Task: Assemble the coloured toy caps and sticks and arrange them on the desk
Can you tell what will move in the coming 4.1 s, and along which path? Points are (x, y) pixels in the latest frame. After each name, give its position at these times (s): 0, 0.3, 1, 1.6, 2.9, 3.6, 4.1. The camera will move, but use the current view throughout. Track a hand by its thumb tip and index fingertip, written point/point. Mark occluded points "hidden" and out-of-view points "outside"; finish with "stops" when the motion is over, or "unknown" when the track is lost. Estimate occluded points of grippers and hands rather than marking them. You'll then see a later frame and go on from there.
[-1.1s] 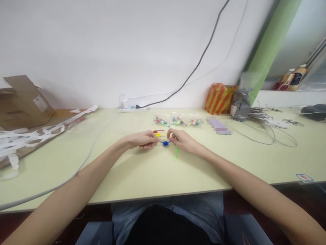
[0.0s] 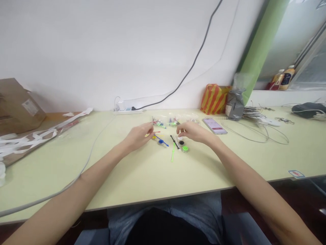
white stick: (176, 140) (176, 140) (176, 140) (176, 140) (166, 132) (161, 139) (162, 139)
left hand: (155, 133)/(151, 135) (161, 141)/(163, 143) (159, 140)/(157, 140) (165, 147)/(164, 145) (159, 132)/(152, 139) (161, 140)/(148, 145) (161, 140)/(148, 147)
right hand: (180, 135)/(179, 136) (182, 137)/(180, 138) (182, 133)/(181, 136) (177, 138)/(177, 140) (172, 125)/(169, 131) (166, 137)/(170, 142) (168, 137)/(173, 143)

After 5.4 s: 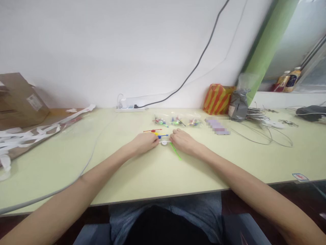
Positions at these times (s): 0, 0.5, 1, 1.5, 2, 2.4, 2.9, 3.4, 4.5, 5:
white stick: (165, 142) (167, 132) (168, 132) (154, 143) (143, 134) (138, 136) stops
white cap: (164, 143) (164, 135) (162, 133) (147, 146) (138, 138) stops
green cap: (188, 148) (188, 148) (188, 148) (188, 148) (188, 148) (188, 148) hidden hidden (184, 146) (163, 149)
left hand: (159, 141)/(152, 147) (161, 129)/(151, 136) (163, 137)/(164, 132) (148, 150)/(141, 147) (141, 141)/(135, 139) (146, 137)/(140, 131) (152, 136)/(156, 140) (153, 144)/(153, 147) (156, 149)/(155, 149) (154, 141)/(157, 144)
right hand: (170, 140)/(173, 142) (171, 129)/(174, 136) (170, 130)/(175, 136) (176, 131)/(175, 135) (177, 132)/(175, 136) (177, 133)/(176, 137) (177, 148)/(175, 151) (173, 149)/(170, 153) (187, 150)/(187, 146) (170, 144)/(168, 143)

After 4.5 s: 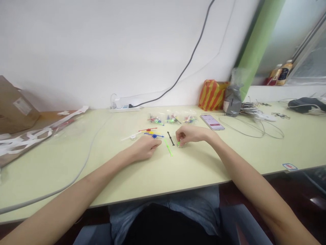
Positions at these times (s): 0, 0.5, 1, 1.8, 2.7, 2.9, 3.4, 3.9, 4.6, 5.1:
green stick: (168, 148) (168, 148) (168, 155) (164, 146) (158, 139) (158, 138) (158, 142) (158, 143) stops
green cap: (179, 144) (158, 148) (157, 144) (159, 144) (157, 146) stops
left hand: (151, 148)/(150, 148) (149, 141)/(152, 143) (160, 147)/(158, 149) (162, 150)/(150, 151) (155, 140)/(140, 148) (155, 138)/(144, 147) (156, 142)/(143, 149) (157, 143)/(143, 150) (156, 146)/(143, 149) (155, 150)/(141, 152)
right hand: (181, 147)/(182, 144) (164, 143)/(163, 142) (167, 149)/(164, 151) (166, 146)/(166, 148) (164, 137)/(162, 134) (164, 135)/(162, 136) (163, 141)/(164, 143) (167, 143)/(164, 147) (165, 145)/(162, 144) (164, 143)/(159, 143)

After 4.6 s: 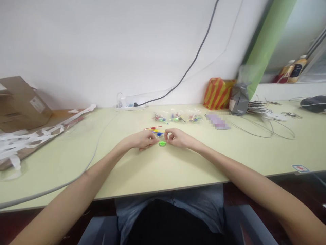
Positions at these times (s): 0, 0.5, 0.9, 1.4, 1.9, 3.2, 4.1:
green stick: (162, 142) (161, 142) (160, 148) (148, 138) (146, 137) hidden hidden
green cap: (162, 144) (162, 144) (160, 149) (148, 140) (148, 137) hidden hidden
black cap: hidden hidden hidden hidden (189, 138) (166, 142) (166, 141)
left hand: (161, 143)/(148, 146) (159, 148)/(146, 149) (158, 155)/(144, 158) (147, 143)/(135, 149) (148, 124)/(139, 133) (161, 142)/(166, 144) (160, 141)/(166, 142)
right hand: (170, 142)/(167, 141) (168, 141)/(164, 141) (166, 147)/(163, 146) (178, 128)/(174, 127) (183, 137)/(188, 135) (179, 136)/(176, 138) (178, 139)/(175, 140)

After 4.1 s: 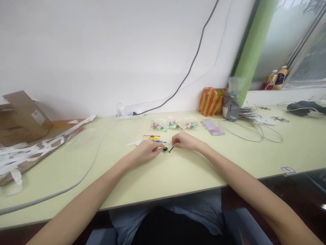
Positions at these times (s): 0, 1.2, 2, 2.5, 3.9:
black stick: (172, 148) (165, 139) (168, 147) stops
left hand: (159, 149)/(165, 150) (164, 143)/(161, 138) (164, 150)/(158, 154) (156, 150)/(158, 153) (164, 150)/(170, 151)
right hand: (176, 146)/(174, 147) (173, 137)/(170, 138) (170, 145)/(170, 144) (172, 144)/(170, 146) (175, 146)/(173, 149)

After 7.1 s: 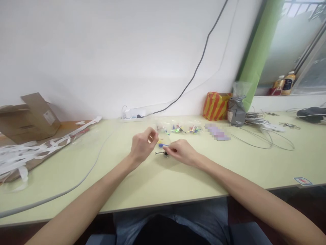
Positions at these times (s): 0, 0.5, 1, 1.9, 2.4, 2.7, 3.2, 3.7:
black stick: (162, 153) (162, 153) (162, 153) (162, 153) (162, 153) (162, 153) (166, 152) (169, 127)
black cap: (166, 154) (166, 154) (166, 154) (166, 154) (166, 154) (166, 154) (166, 153) (172, 125)
clear plastic bag: (159, 135) (162, 132) (165, 128) (149, 130) (150, 130) (146, 129) (142, 128) (143, 130)
left hand: (158, 135)/(155, 138) (158, 135)/(157, 139) (168, 146)/(168, 123) (154, 137)/(166, 126) (161, 145)/(170, 129) (157, 142)/(163, 125) (155, 144)/(158, 123) (157, 139)/(157, 122)
right hand: (164, 148)/(174, 157) (167, 139)/(162, 144) (175, 128)/(174, 136) (163, 161)/(154, 142) (168, 155)/(154, 148) (169, 149)/(156, 145) (175, 153)/(176, 155) (179, 127)/(180, 130)

